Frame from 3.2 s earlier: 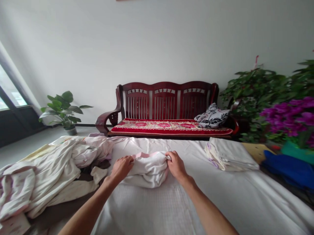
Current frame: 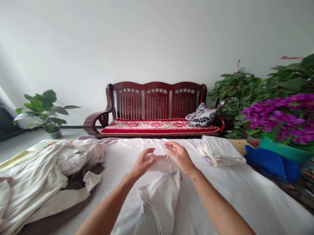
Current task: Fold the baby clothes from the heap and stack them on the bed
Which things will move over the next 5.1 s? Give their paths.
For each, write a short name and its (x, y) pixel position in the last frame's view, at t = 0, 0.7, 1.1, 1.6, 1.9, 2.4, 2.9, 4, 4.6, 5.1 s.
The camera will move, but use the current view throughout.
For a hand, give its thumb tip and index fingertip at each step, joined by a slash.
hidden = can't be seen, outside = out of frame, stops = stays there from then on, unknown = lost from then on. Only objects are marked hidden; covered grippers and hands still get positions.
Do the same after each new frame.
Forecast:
white baby shirt with pink sleeves: (161, 189) (172, 171) (167, 156) (156, 148) (150, 173) stops
right hand: (166, 151)/(164, 144) (185, 136)/(182, 136) (193, 132)/(192, 129) (204, 125)/(202, 126) (181, 128)/(181, 132) (171, 136)/(172, 136) (157, 172)/(159, 161) (160, 195)/(159, 177) (159, 198)/(155, 188) (156, 174)/(154, 166)

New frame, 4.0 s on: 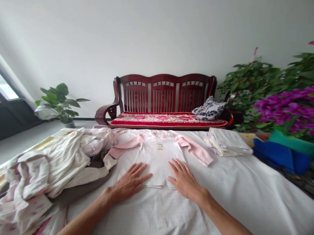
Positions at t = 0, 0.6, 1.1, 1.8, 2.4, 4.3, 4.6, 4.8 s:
left hand: (143, 185)/(152, 175) (136, 188)/(144, 178) (112, 152)/(112, 146) (149, 152)/(155, 154) (146, 161)/(151, 164) (148, 151)/(151, 147) (142, 146)/(147, 145) (144, 142)/(145, 142)
right hand: (168, 177)/(167, 163) (168, 178)/(164, 171) (164, 160)/(162, 153) (165, 161)/(162, 154) (163, 153)/(163, 153) unknown

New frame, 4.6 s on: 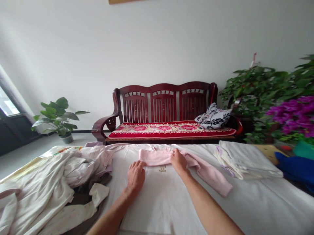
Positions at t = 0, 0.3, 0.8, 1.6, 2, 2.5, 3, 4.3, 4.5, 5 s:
left hand: (141, 168)/(147, 166) (143, 161)/(145, 160) (142, 150)/(139, 147) (146, 160)/(147, 152) (155, 166)/(156, 158) (156, 169)/(160, 161) (161, 174)/(164, 165) (146, 159)/(147, 159) (147, 163)/(148, 163) (152, 173)/(153, 172)
right hand: (174, 153)/(172, 151) (174, 155)/(171, 151) (161, 167)/(157, 161) (173, 155)/(172, 153) (166, 162)/(165, 154) (182, 165)/(178, 160) (213, 167)/(212, 169) (187, 167)/(181, 164) (187, 168)/(179, 164) (180, 157)/(178, 150)

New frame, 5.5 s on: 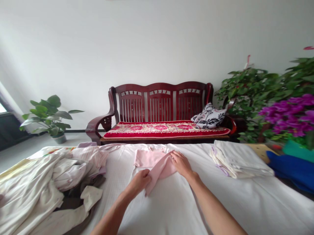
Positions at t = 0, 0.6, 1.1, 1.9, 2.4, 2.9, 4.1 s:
left hand: (148, 178)/(147, 179) (141, 162)/(142, 162) (139, 155)/(140, 148) (148, 160)/(149, 154) (148, 167)/(149, 159) (132, 152)/(135, 148) (144, 162)/(143, 153)
right hand: (173, 157)/(169, 154) (173, 153)/(168, 150) (173, 150)/(172, 151) (166, 160)/(169, 152) (172, 159)/(173, 153) (167, 164)/(165, 157) (167, 164)/(165, 157)

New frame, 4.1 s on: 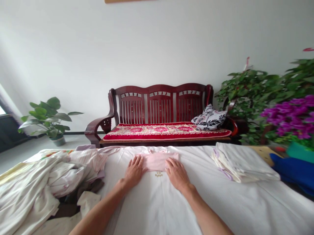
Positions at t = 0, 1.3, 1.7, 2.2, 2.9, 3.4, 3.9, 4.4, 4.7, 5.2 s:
white baby shirt with pink sleeves: (158, 187) (159, 194) (159, 194) (158, 180) stops
left hand: (144, 165)/(143, 156) (118, 219)/(130, 205) (123, 211)/(130, 207) (125, 194)/(125, 200) (125, 188)/(127, 176) (124, 191)/(131, 185) (142, 206)/(148, 188) (139, 209)/(145, 192) (127, 202)/(136, 190) (126, 202)/(134, 193)
right hand: (167, 168)/(165, 160) (196, 204)/(183, 191) (189, 206)/(184, 205) (192, 189)/(197, 201) (190, 186)/(187, 181) (192, 186)/(189, 175) (180, 196)/(174, 180) (182, 201)/(175, 186) (189, 200)/(180, 188) (198, 201)/(182, 192)

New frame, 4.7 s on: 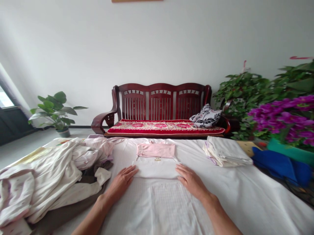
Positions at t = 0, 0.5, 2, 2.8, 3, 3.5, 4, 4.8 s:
white baby shirt with pink sleeves: (157, 162) (157, 162) (157, 161) (156, 150) (157, 149) (157, 150) (157, 150) (157, 148)
left hand: (132, 177)/(139, 170) (131, 177)/(137, 172) (131, 173)/(136, 170) (136, 146)/(136, 149) (138, 143)/(138, 145) (141, 143)/(140, 139) (147, 148)/(147, 144) (140, 141)/(140, 141)
right hand: (181, 177)/(174, 169) (188, 178)/(176, 171) (187, 175)/(177, 170) (177, 144)/(175, 143) (175, 142)/(174, 141) (173, 143)/(173, 139) (167, 148)/(166, 144) (174, 143)/(170, 141)

